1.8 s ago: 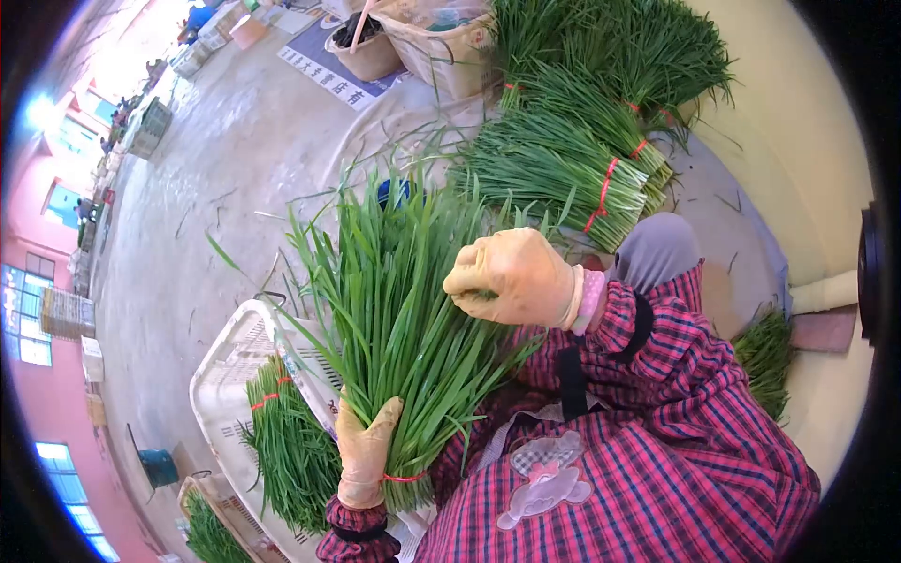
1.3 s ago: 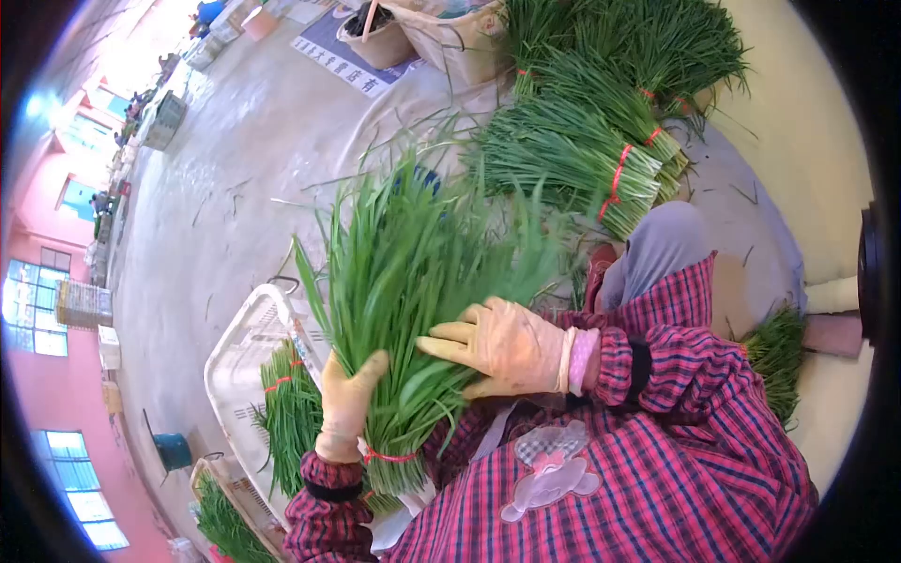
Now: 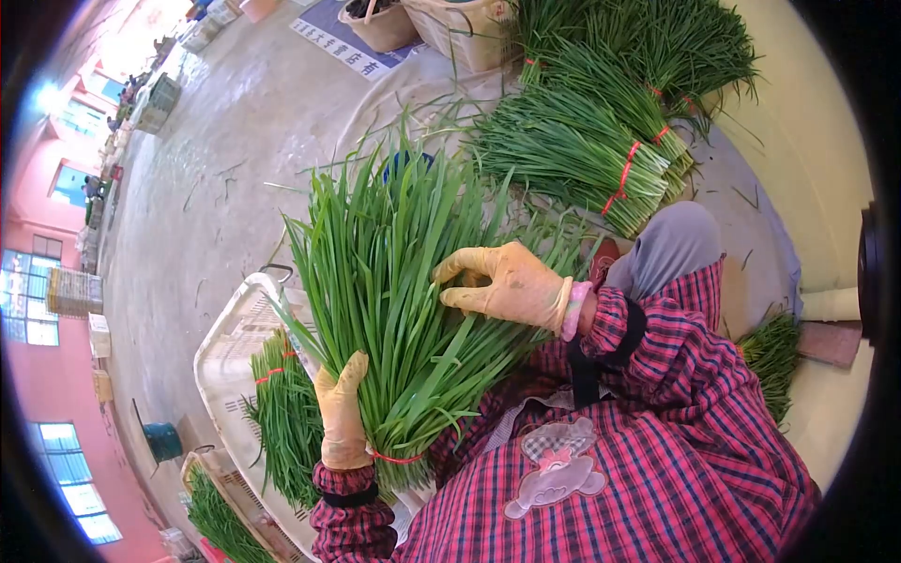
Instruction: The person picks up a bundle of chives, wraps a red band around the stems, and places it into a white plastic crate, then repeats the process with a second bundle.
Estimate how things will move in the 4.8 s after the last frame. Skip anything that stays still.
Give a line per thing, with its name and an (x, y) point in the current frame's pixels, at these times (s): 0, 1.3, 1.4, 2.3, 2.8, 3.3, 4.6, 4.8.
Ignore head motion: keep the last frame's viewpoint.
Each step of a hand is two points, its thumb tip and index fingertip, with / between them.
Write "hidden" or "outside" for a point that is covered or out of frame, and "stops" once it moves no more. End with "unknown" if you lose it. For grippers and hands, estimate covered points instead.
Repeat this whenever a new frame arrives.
left hand: (359, 354)/(355, 332) (396, 358)/(384, 329) (369, 353)/(361, 329) stops
right hand: (451, 297)/(446, 286) (442, 343)/(410, 303) (440, 390)/(411, 347) (440, 396)/(418, 337) (448, 360)/(430, 309) (408, 315)/(417, 303) (516, 325)/(499, 306) (496, 364)/(490, 348)

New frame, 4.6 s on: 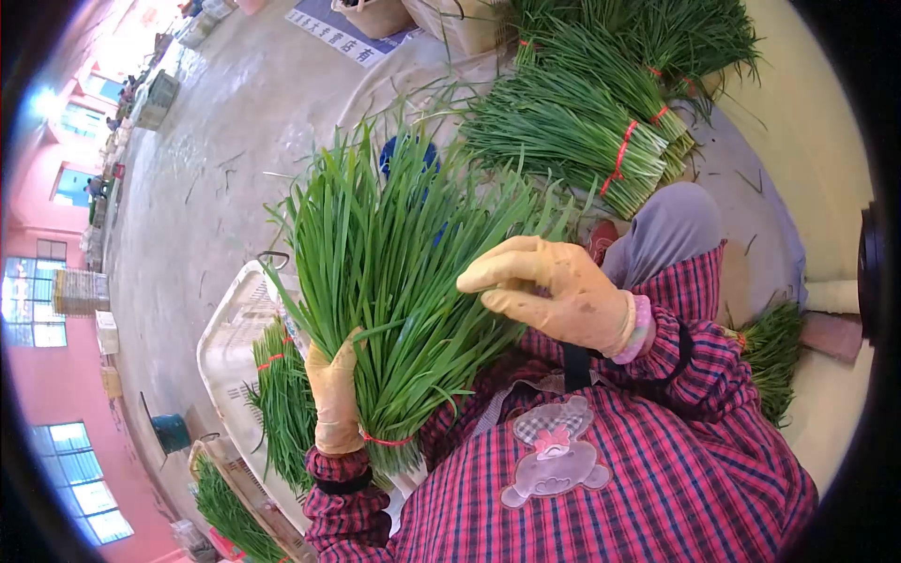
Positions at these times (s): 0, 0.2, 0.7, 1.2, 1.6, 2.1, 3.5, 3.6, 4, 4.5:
bundle of chives with red band: (391, 303) (391, 303) (389, 302) (393, 302) (383, 275) (437, 277) (404, 287) (405, 283) (402, 292) (408, 290)
left hand: (352, 333)/(344, 314) (355, 332)/(346, 313) (354, 336)/(345, 316) (371, 372)/(362, 342) (410, 414)/(353, 366) (405, 356)/(375, 291) (355, 327)/(357, 307) (360, 325)/(361, 305) (371, 331)/(368, 304) (368, 333)/(370, 309)
right hand: (492, 305)/(474, 285) (475, 346)/(471, 329) (471, 346)/(462, 325) (494, 359)/(501, 348) (449, 396)/(403, 339) (458, 352)/(425, 310) (561, 169)/(558, 141) (550, 180)/(542, 143) (435, 272)/(426, 246) (455, 221)/(457, 207)

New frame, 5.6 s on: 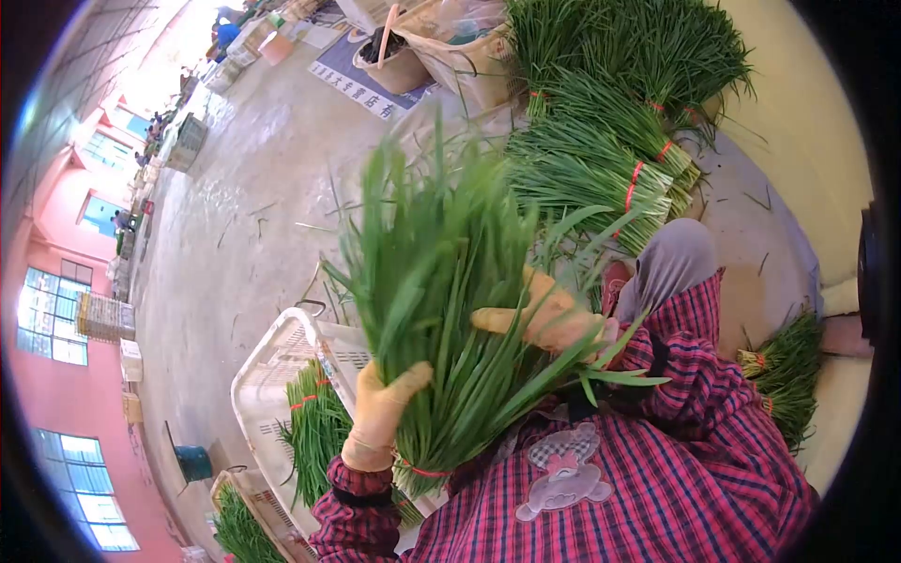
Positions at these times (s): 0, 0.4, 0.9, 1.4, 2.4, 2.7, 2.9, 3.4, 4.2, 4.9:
bundle of chives with red band: (448, 324) (423, 340) (424, 342) (427, 347) (440, 328) (420, 330) (416, 332) (376, 327) (473, 230) (477, 210)
left hand: (424, 369)/(417, 342) (371, 364)/(376, 340) (369, 363)/(369, 346) (373, 359)/(374, 344) (417, 372)/(395, 335) (393, 372)/(387, 347) (387, 373)/(384, 351) (333, 360)/(345, 345) (372, 260)/(378, 230) (444, 244)/(442, 214)
right hand: (477, 325)/(468, 273) (518, 304)/(511, 269) (532, 291)/(525, 267) (541, 296)/(527, 284) (556, 268)/(549, 226) (486, 405)/(452, 369) (494, 406)/(452, 371) (513, 332)/(494, 288) (470, 260)/(445, 174) (478, 206)/(478, 178)

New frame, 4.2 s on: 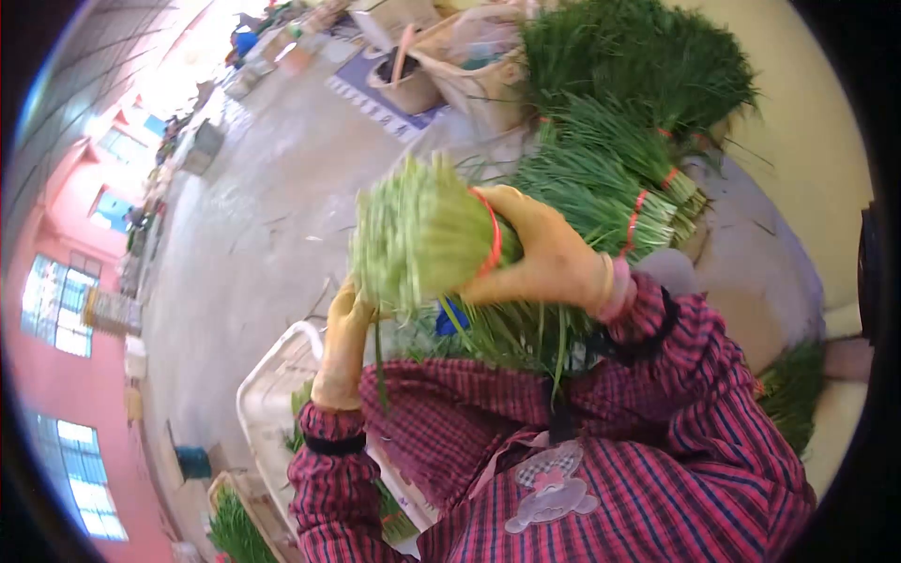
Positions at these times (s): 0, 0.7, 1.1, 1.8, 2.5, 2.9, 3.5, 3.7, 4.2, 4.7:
bundle of chives with red band: (472, 267) (458, 210) (483, 237) (335, 274) (255, 315) (372, 347) (247, 428) (279, 452) (350, 460) (374, 446)
left hand: (380, 288)/(387, 259) (450, 271)/(448, 242) (499, 281)/(489, 256) (229, 282)/(248, 262) (224, 365)/(229, 324) (355, 480)/(328, 420) (321, 475)/(301, 451) (319, 483)/(310, 468) (373, 482)/(366, 477) (397, 476)/(388, 469)
right hand: (468, 295)/(449, 215) (482, 238)/(484, 209) (482, 258)/(490, 225) (502, 359)/(503, 341) (374, 300)/(329, 315) (473, 293)/(445, 282) (290, 440)/(297, 418) (313, 463)/(322, 435) (314, 444)/(316, 429) (318, 423)/(313, 414)

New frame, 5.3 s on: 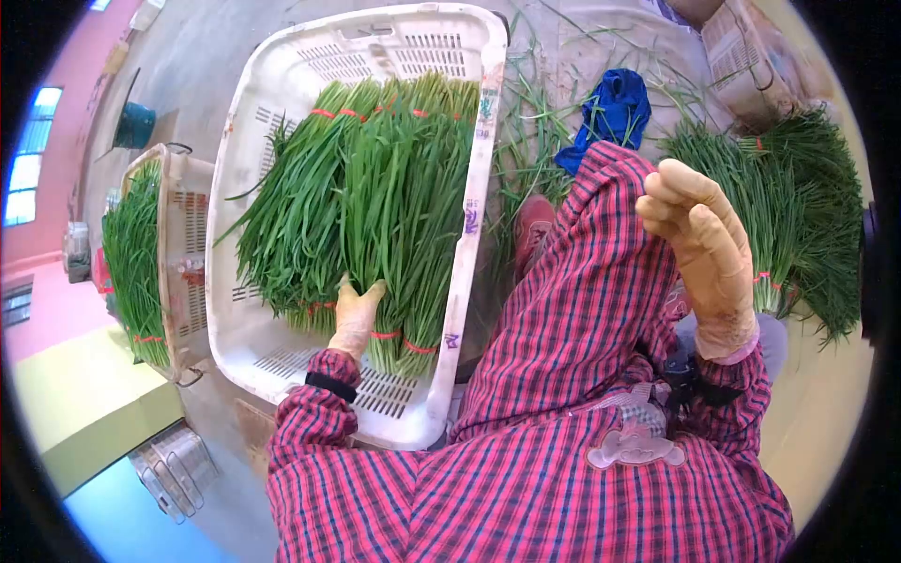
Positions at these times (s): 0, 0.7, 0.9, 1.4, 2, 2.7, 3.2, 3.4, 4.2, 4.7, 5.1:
bundle of chives with red band: (383, 225) (414, 199) (406, 210) stops
bundle of chives with red band: (746, 211) (746, 211) (746, 211) (748, 227) (744, 204) (726, 204) (715, 203) (716, 204) (739, 172) (600, 289) (581, 274)
withered yellow chive leaf: hidden hidden hidden hidden hidden (748, 176) (748, 176) (768, 174) (849, 174) (690, 277) (707, 309)
left hand: (379, 282)/(360, 268) (445, 203)/(434, 166) (458, 188)/(441, 153) (503, 168)/(485, 132) (600, 145)/(583, 92) (763, 281)/(760, 248) (759, 275)/(754, 245) (760, 281)/(754, 250) (849, 274)/(837, 236) (679, 357)/(666, 313) (649, 317)/(631, 287)
right hand: (700, 210)/(665, 164) (729, 206)/(704, 187) (701, 224)/(688, 218) (739, 282)/(770, 268) (800, 256)/(780, 254) (780, 290)/(787, 263) (811, 249)/(824, 224) (788, 217)/(795, 208) unknown

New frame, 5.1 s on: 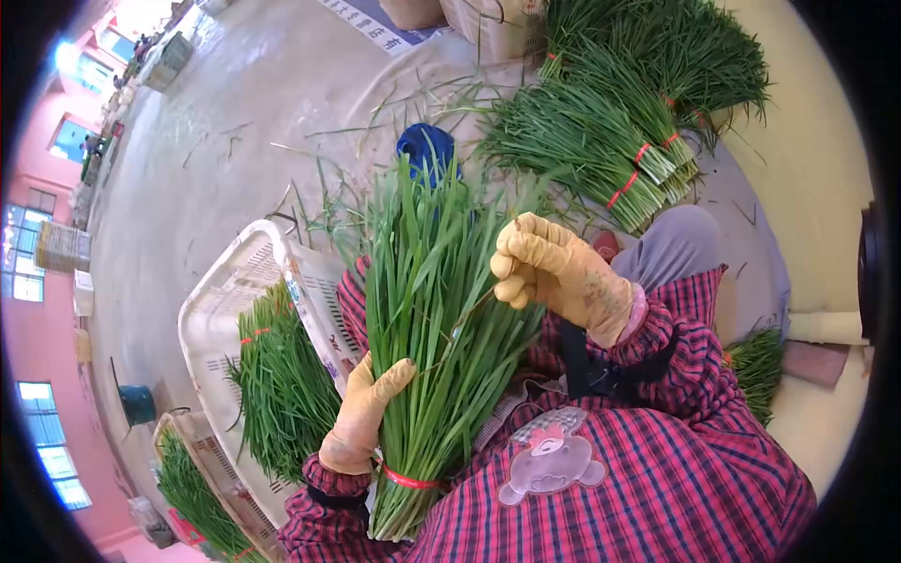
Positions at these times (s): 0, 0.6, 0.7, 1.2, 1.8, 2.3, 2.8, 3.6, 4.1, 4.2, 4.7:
bundle of chives with red band: (434, 338) (420, 343) (422, 342) (416, 344) (416, 336) (402, 325) (397, 328) (397, 329) (409, 326) stops
withered yellow chive leaf: (472, 310) (534, 188) (544, 165) hidden hidden hidden hidden hidden hidden hidden hidden
left hand: (408, 364)/(411, 344) (393, 364)/(396, 345) (396, 363)/(397, 343) (394, 361)/(395, 342) (379, 368)/(387, 350) (343, 373)/(342, 361) (376, 367)/(366, 340) (372, 362)/(365, 338) (411, 364)/(360, 309) (403, 361)/(371, 310) (387, 357)/(370, 320)
right hand: (517, 233)/(502, 242) (615, 133)/(592, 139) (531, 216)/(515, 235) (453, 335)/(467, 333) (593, 151)/(587, 159) (552, 248)/(563, 244) (430, 370)/(414, 354) (443, 271)/(451, 276) (432, 318)/(434, 298) (427, 318)/(429, 292) (432, 268)/(437, 269)

